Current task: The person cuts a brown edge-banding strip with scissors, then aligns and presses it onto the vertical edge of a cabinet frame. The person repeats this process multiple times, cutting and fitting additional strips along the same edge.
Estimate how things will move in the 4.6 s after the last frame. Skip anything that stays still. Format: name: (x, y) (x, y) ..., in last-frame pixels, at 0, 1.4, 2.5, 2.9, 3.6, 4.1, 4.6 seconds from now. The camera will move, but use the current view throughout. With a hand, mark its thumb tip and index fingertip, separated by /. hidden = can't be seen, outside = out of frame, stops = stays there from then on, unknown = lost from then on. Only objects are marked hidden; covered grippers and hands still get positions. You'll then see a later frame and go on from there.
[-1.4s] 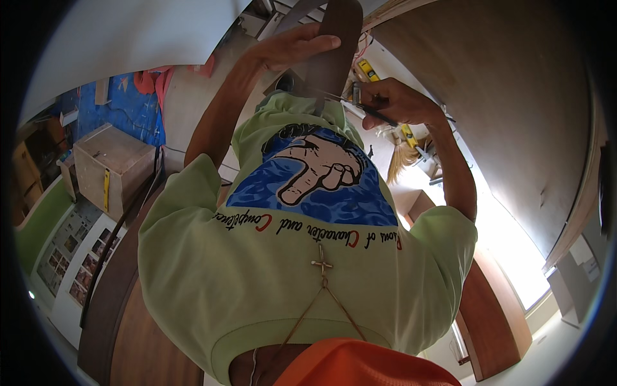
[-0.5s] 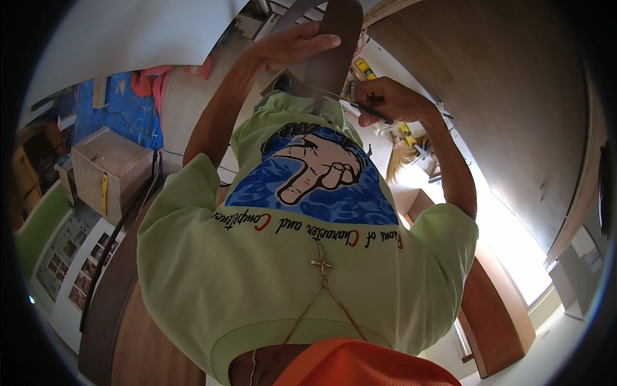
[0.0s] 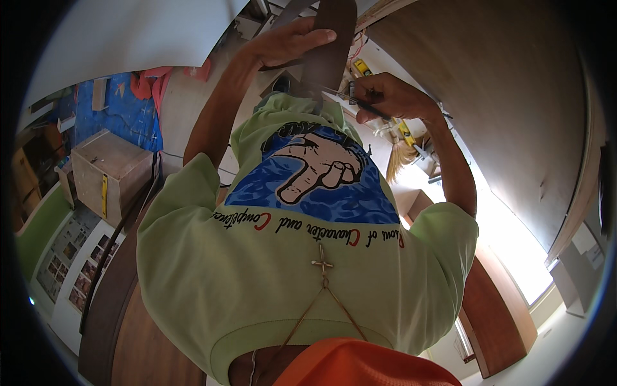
brown edge-banding strip: (333, 35) outside outside outside outside outside outside
black-handled scissors: (352, 100) (390, 32) (377, 55) (374, 55) (374, 64) (371, 68) (366, 73)
left hand: (330, 38)/(336, 36) outside outside outside outside (312, 2)/outside (312, 2)/outside
right hand: (355, 124)/(369, 106) (369, 37)/(368, 32) (382, 80)/(368, 70) (382, 70)/(367, 70) (374, 86)/(373, 78) (369, 94)/(369, 81) (364, 95)/(364, 84)

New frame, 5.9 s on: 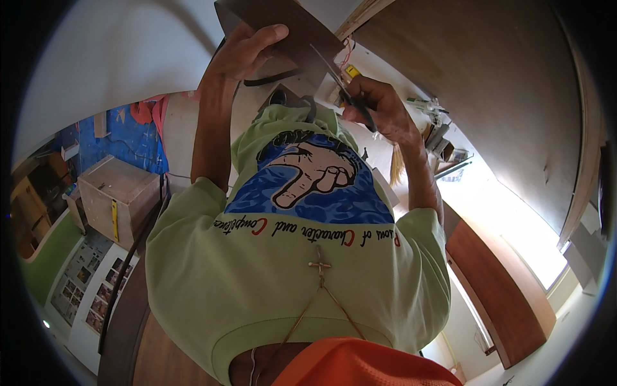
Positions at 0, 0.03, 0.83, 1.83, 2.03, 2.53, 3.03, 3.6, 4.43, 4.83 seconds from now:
brown edge-banding strip: (275, 17) (275, 17) outside (274, 2) (273, 3) (277, 9) (276, 11) (275, 24) (283, 27) (284, 27)
black-handled scissors: (344, 90) (344, 90) (349, 56) (352, 55) (350, 57) (346, 62) (342, 70) (343, 79) (349, 79) (350, 75)
left hand: (275, 27)/(287, 11) (277, 26)/(289, 10) (270, 3)/outside (275, 12)/outside (275, 14)/outside (279, 19)/outside (274, 23)/(295, 2) (280, 39)/(285, 8) (292, 39)/(293, 10) (292, 38)/(298, 10)
right hand: (342, 114)/(349, 103) (340, 110)/(348, 100) (338, 70)/(332, 62) (341, 68)/(334, 59) (336, 71)/(335, 62) (315, 79)/(345, 72) (315, 86)/(346, 83) (317, 94)/(346, 91) (322, 95)/(353, 91) (322, 89)/(353, 85)

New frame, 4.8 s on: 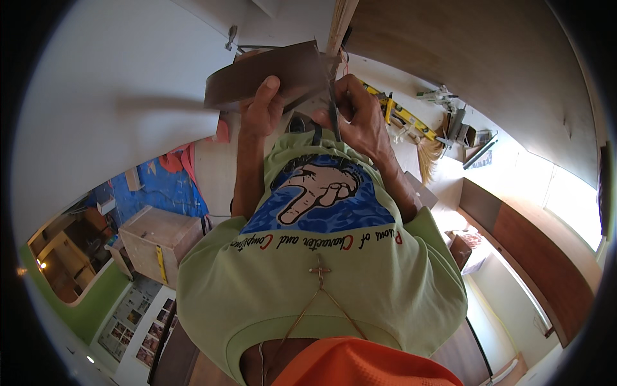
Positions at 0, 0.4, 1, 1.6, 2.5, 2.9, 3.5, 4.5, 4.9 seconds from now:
brown edge-banding strip: (258, 71) (258, 67) (261, 56) (254, 58) (249, 56) (249, 56) (249, 59) (250, 61) (247, 55)
black-handled scissors: (331, 96) (328, 90) (366, 49) (358, 57) (339, 88) (341, 92) (342, 102) (343, 104) (333, 96)
left hand: (268, 79)/(266, 52) (265, 75)/(265, 50) (263, 66)/(270, 40) (250, 69)/(257, 41) (250, 63)/(260, 42) (259, 65)/(268, 43) (263, 70)/(272, 47) (263, 72)/(272, 50) (247, 63)/(253, 37)
right hand: (307, 118)/(338, 104) (303, 111)/(336, 100) (336, 62)/(350, 41) (348, 72)/(355, 66) (357, 105)/(336, 98) (347, 116)/(348, 104) (347, 126)/(351, 113) (349, 122)/(350, 118) (324, 120)/(337, 97)

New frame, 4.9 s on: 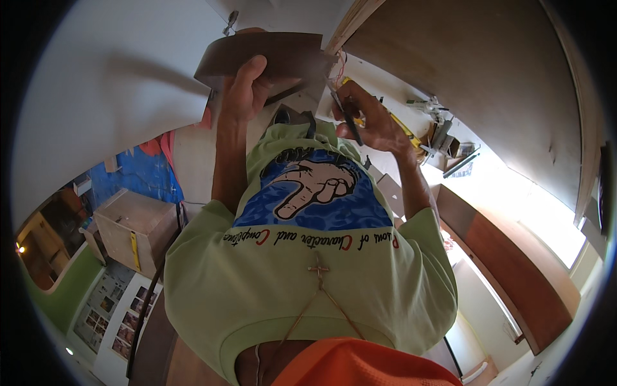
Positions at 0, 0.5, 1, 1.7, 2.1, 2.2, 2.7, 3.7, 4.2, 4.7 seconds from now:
brown edge-banding strip: (258, 50) (263, 66) (265, 68) (272, 69) (276, 73) (277, 71) (284, 73) (260, 75) (258, 82) (263, 83)
black-handled scissors: (341, 106) (331, 98) (332, 97) (372, 68) (373, 82) (373, 80) (392, 97) (349, 118) (338, 128) (341, 124)
left hand: (258, 60)/(267, 32) (264, 75)/(266, 47) (268, 78)/(267, 48) (268, 78)/(280, 51) (270, 77)/(284, 53) (270, 76)/(284, 52) (280, 77)/(297, 57) (253, 81)/(270, 56) (259, 93)/(275, 68) (264, 97)/(283, 74)
right hand: (330, 132)/(343, 107) (307, 120)/(336, 94) (309, 120)/(340, 100) (341, 89)/(350, 59) (327, 94)/(357, 62) (329, 91)/(360, 61) (333, 99)/(371, 75) (350, 145)/(347, 120) (338, 149)/(344, 118) (350, 143)/(354, 114)

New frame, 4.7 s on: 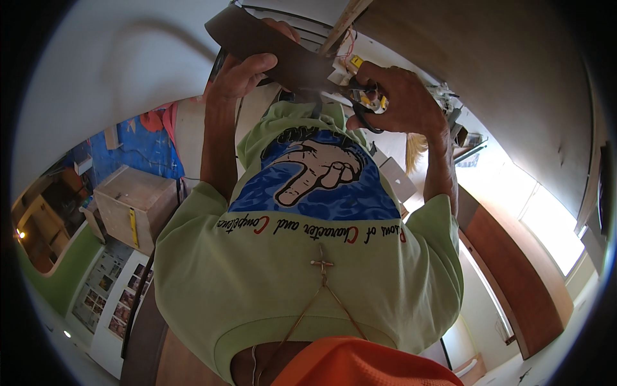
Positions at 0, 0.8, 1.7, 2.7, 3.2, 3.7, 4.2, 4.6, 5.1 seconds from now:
brown edge-banding strip: (265, 46) (262, 46) (263, 46) (266, 47) (267, 47) (268, 49) (290, 50) (300, 51) (303, 41)
black-handled scissors: (349, 96) (349, 95) (374, 93) (359, 90) (359, 87) (385, 94) (353, 101) (353, 103) (357, 97)
left hand: (266, 61)/(288, 38) (269, 63)/(287, 43) (263, 58)/(283, 36) (277, 61)/(293, 40) (278, 59)/(291, 39) (265, 54)/(284, 35) (288, 56)/(316, 45) (297, 57)/(321, 52) (300, 46)/(322, 38)
right hand: (357, 116)/(364, 86) (361, 114)/(372, 87) (370, 123)/(377, 94) (362, 121)/(377, 86) (369, 106)/(376, 84) (381, 119)/(385, 97) (368, 130)/(370, 102) (364, 128)/(376, 104) (368, 116)/(371, 100)

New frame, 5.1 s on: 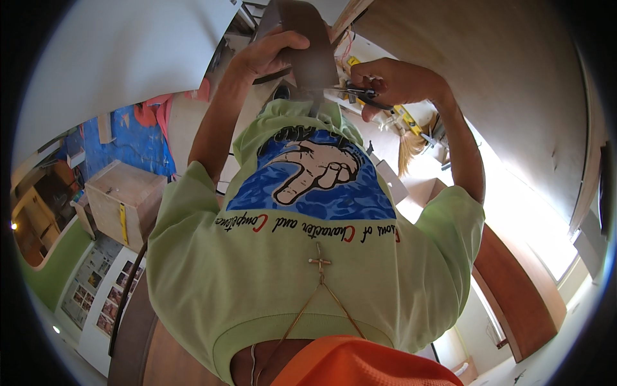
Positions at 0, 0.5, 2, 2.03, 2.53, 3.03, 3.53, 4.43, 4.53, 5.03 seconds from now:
brown edge-banding strip: (304, 35) (305, 26) (332, 32) (334, 30) (373, 28) (356, 22) (384, 41) (365, 29) (357, 16) outside
black-handled scissors: (355, 93) (383, 47) (392, 76) (398, 74) (433, 22) (455, 6) (469, 1) hidden hidden hidden
left hand: (301, 38)/(323, 33) (297, 24)/(320, 15) (314, 31)/(346, 17) (315, 30)/(346, 17) (359, 67)/(373, 39) outside outside outside outside unknown
right hand: (365, 111)/(369, 96) (341, 72)/(359, 38) (358, 86)/(385, 63) (361, 82)/(390, 60) (398, 18)/(430, 9) (444, 12)/(477, 10) (470, 18)/(495, 9) unknown

